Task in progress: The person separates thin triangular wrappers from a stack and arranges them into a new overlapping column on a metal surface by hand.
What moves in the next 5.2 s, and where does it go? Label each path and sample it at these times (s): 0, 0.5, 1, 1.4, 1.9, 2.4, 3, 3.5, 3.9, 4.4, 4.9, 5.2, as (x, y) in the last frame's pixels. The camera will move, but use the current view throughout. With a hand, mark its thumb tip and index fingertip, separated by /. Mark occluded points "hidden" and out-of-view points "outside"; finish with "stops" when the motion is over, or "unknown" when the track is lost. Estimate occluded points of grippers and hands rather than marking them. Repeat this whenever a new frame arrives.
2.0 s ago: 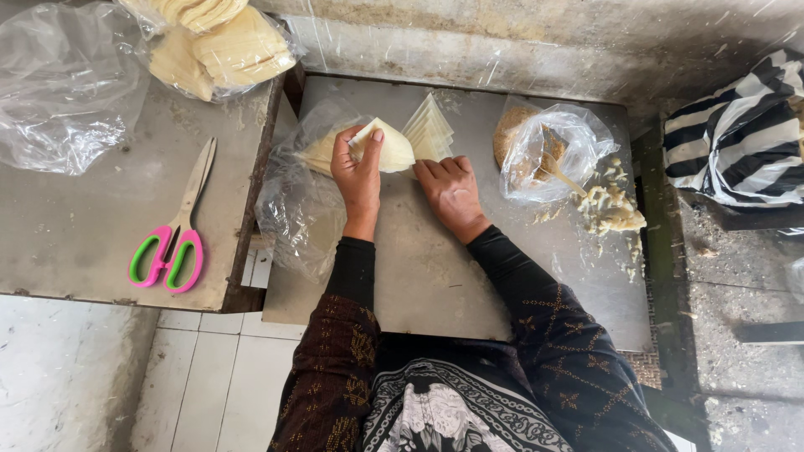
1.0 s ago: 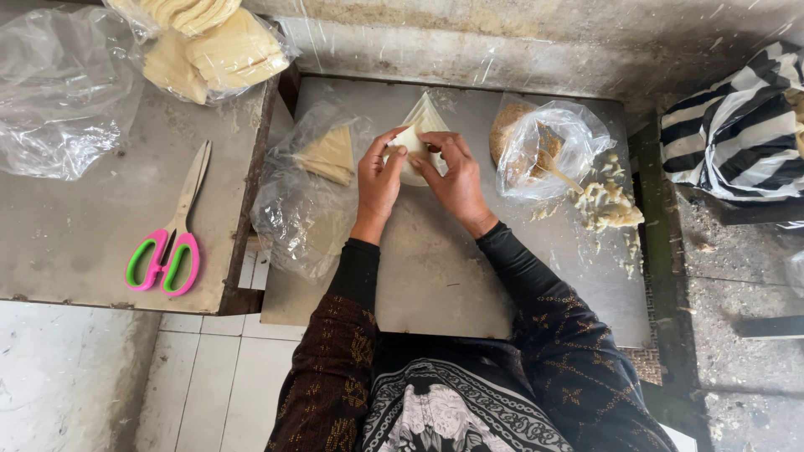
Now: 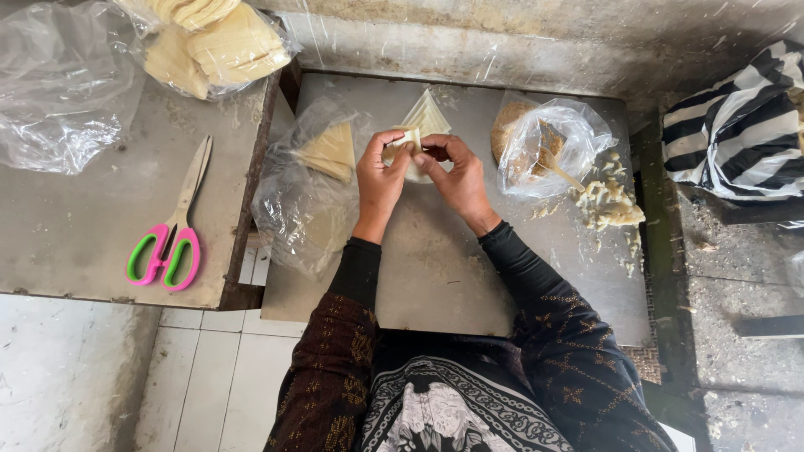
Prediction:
stack of triangular wrappers: (404, 151) (406, 194) (388, 236) (391, 237) (390, 238) (393, 236) (393, 245) (395, 247) (400, 249) (392, 242) stops
thin triangular wrapper: hidden (433, 165) (413, 154) (414, 154) (414, 155) (413, 171) (413, 171) (413, 171) (413, 171) hidden hidden hidden
thin triangular wrapper: hidden hidden hidden hidden hidden hidden hidden hidden (408, 225) (417, 164) (413, 170) (412, 170)
left hand: (410, 144)/(403, 134) (392, 182)/(387, 171) (368, 228)/(362, 218) (369, 230)/(364, 220) (367, 230)/(362, 220) (376, 228)/(372, 218) (386, 231)/(379, 222) (397, 235)/(388, 223) (399, 238)/(392, 228) (382, 232)/(370, 222) stops
right hand: (423, 155)/(426, 143) (450, 154)/(447, 148) (422, 174)/(415, 164) (412, 187)/(405, 172) (408, 191)/(400, 175) (405, 214)/(404, 193) (407, 242)/(402, 230) (413, 238)/(407, 234) (419, 227)/(415, 222) (430, 161)/(427, 152) (407, 202)/(399, 184) (405, 202)/(397, 187)

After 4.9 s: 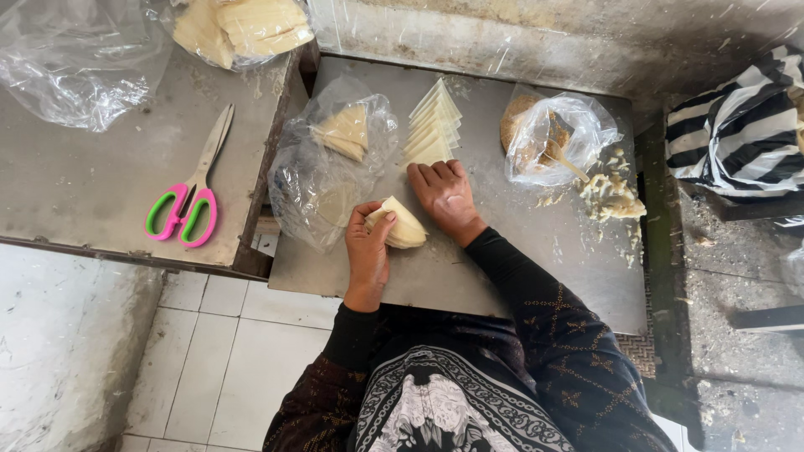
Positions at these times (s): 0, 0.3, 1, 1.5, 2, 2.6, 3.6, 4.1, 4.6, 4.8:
thin triangular wrapper: hidden hidden hidden (439, 151) (426, 163) (426, 177) hidden hidden hidden hidden
thin triangular wrapper: hidden hidden hidden hidden hidden hidden (436, 193) (423, 172) (421, 175) (424, 180)
right hand: (420, 184)/(413, 166) (418, 185)/(411, 168) (412, 225)/(411, 206) (457, 154)/(458, 157) (426, 191)/(419, 174) (468, 155)/(461, 147) (452, 191)/(449, 185) (429, 202)/(418, 187) (422, 208)/(412, 190) (425, 198)/(416, 183)

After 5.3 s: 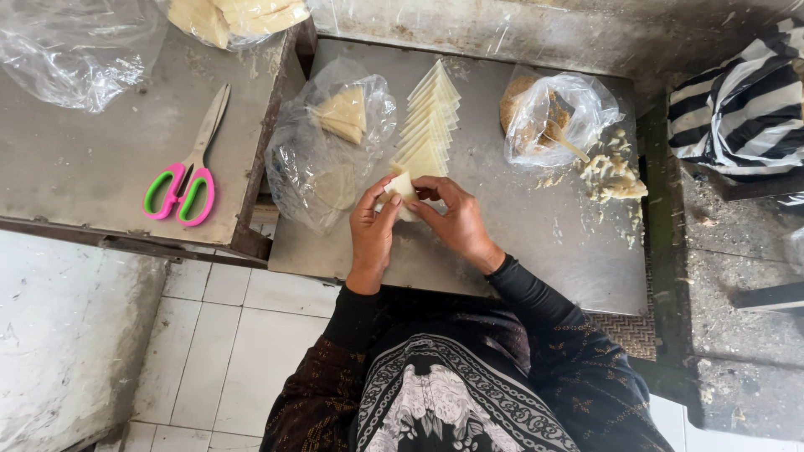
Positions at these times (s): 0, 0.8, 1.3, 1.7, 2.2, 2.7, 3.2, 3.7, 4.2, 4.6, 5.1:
stack of triangular wrappers: (401, 193) (404, 201) (401, 204) (403, 204) (395, 206) (396, 206) (403, 199) (406, 209) (410, 208) (409, 206) (408, 215)
thin triangular wrapper: hidden hidden (414, 191) (432, 164) (422, 164) stops
left hand: (398, 199)/(392, 176) (404, 197)/(396, 187) (406, 199)/(394, 189) (398, 196)/(384, 186) (390, 196)/(375, 188) (390, 195)/(376, 187) (398, 198)/(395, 182) (413, 204)/(404, 189) (415, 205)/(405, 191) (412, 206)/(407, 193) (412, 214)/(406, 202)
right hand: (410, 206)/(414, 179) (419, 200)/(418, 192) (416, 210)/(412, 195) (455, 161)/(453, 157) (429, 193)/(420, 173) (420, 197)/(414, 178) (416, 213)/(417, 186) (426, 206)/(423, 195) (430, 205)/(424, 196) (422, 212)/(424, 202) (427, 217)/(426, 214)

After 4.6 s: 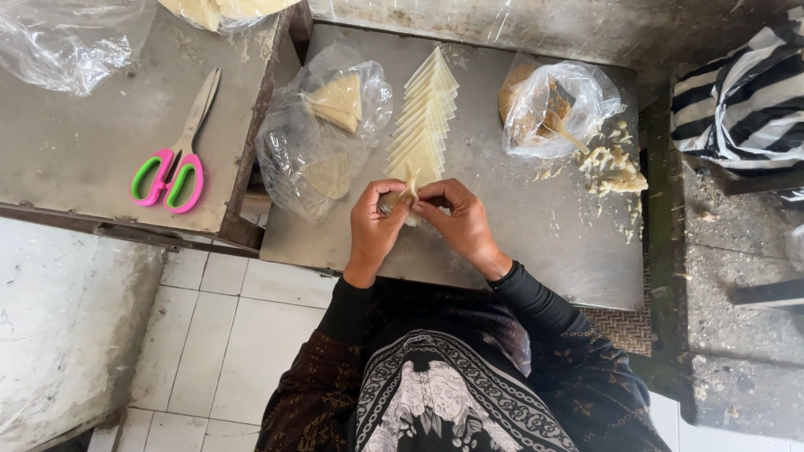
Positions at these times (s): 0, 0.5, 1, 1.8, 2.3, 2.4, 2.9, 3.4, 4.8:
stack of triangular wrappers: (404, 200) (404, 208) (402, 204) (388, 201) (386, 202) (391, 203) (407, 205) (395, 206) (402, 211)
thin triangular wrapper: hidden (413, 199) (433, 195) (418, 166) (418, 170) (418, 181) (418, 181) (418, 181) hidden
thin triangular wrapper: hidden hidden hidden hidden hidden hidden hidden (459, 184) (416, 199)
left hand: (408, 199)/(403, 186) (407, 208)/(402, 195) (395, 203)/(386, 189) (376, 201)/(359, 191) (373, 203)/(356, 192) (379, 205)/(362, 194) (411, 217)/(402, 206) (383, 204)/(366, 196) (394, 209)/(380, 202)
right hand: (418, 206)/(420, 195) (423, 211)/(422, 208) (446, 179)/(443, 176) (417, 195)/(409, 171) (413, 199)/(406, 176) (420, 188)/(414, 167) (419, 226)/(424, 203) (469, 185)/(465, 177) (439, 199)/(438, 183)

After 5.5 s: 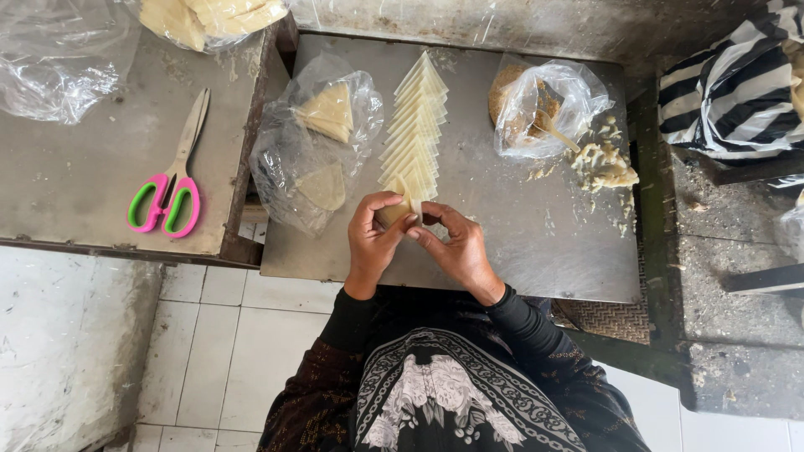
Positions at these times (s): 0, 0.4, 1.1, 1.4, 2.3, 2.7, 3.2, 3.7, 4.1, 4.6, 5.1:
stack of triangular wrappers: (396, 212) (397, 216) (395, 220) (396, 218) (354, 232) (356, 231) (358, 233) (381, 229) (396, 236) (367, 241) (364, 239)
thin triangular wrapper: (416, 210) (416, 208) (417, 215) (423, 211) (470, 158) (401, 192) (401, 196) (401, 209) stops
thin triangular wrapper: hidden hidden hidden hidden hidden hidden hidden hidden (410, 221) (455, 192) (454, 199)
left hand: (409, 217)/(398, 200) (409, 217)/(399, 202) (408, 216)/(393, 201) (399, 216)/(381, 200) (342, 224)/(328, 215) (344, 224)/(329, 214) (346, 225)/(332, 215) (366, 226)/(359, 214) (393, 238)/(386, 224) (352, 237)/(344, 226) (350, 236)/(341, 226)
right hand: (416, 230)/(423, 206) (427, 218)/(423, 211) (430, 211)/(424, 204) (425, 213)/(422, 205) (476, 156)/(473, 150) (421, 223)/(410, 205) (411, 234)/(402, 213) (406, 235)/(407, 211) (412, 237)/(408, 229) (465, 188)/(459, 181) (475, 203)/(462, 191)

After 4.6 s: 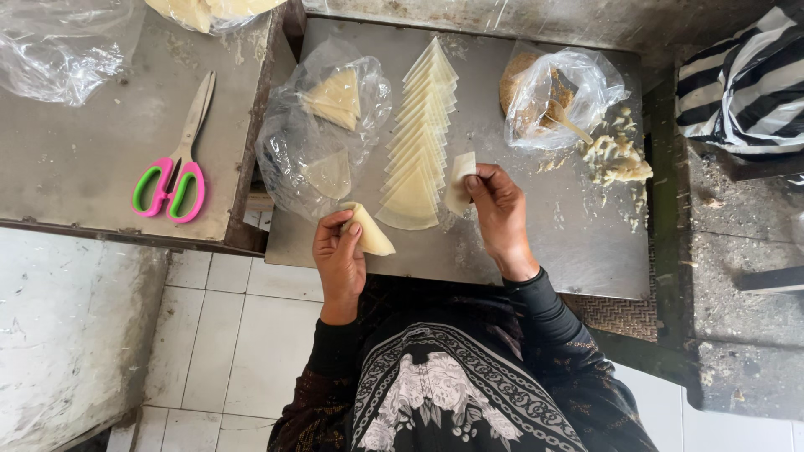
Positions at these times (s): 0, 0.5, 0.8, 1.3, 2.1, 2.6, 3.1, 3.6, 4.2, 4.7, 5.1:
stack of triangular wrappers: (369, 231) (367, 229) (368, 230) (368, 230) (368, 232) (367, 231) (403, 228) (409, 235) (407, 232) (390, 232) (353, 240)
thin triangular wrapper: (461, 183) (459, 190) (461, 192) (440, 175) (408, 204) (409, 203) (411, 202) (411, 202) (411, 202) (411, 202) hidden
thin triangular wrapper: hidden hidden hidden hidden hidden hidden hidden hidden (424, 229) (464, 192) (411, 201)
left hand: (355, 227)/(347, 216) (353, 226)/(344, 215) (353, 226)/(345, 215) (353, 226)/(344, 215) (354, 227)/(346, 217) (353, 226)/(347, 216) (400, 239)/(394, 215) (412, 240)/(406, 225) (415, 241)/(413, 232) (374, 238)/(372, 231) (335, 240)/(334, 233)
right hand: (471, 179)/(465, 172) (481, 195)/(468, 182) (484, 196)/(487, 187) (442, 186)/(440, 183) (411, 236)/(400, 215) (405, 233)/(403, 214) (409, 252)/(420, 219) (423, 247)/(423, 231) (427, 245)/(426, 227) (476, 188)/(473, 182) (414, 230)/(406, 207)

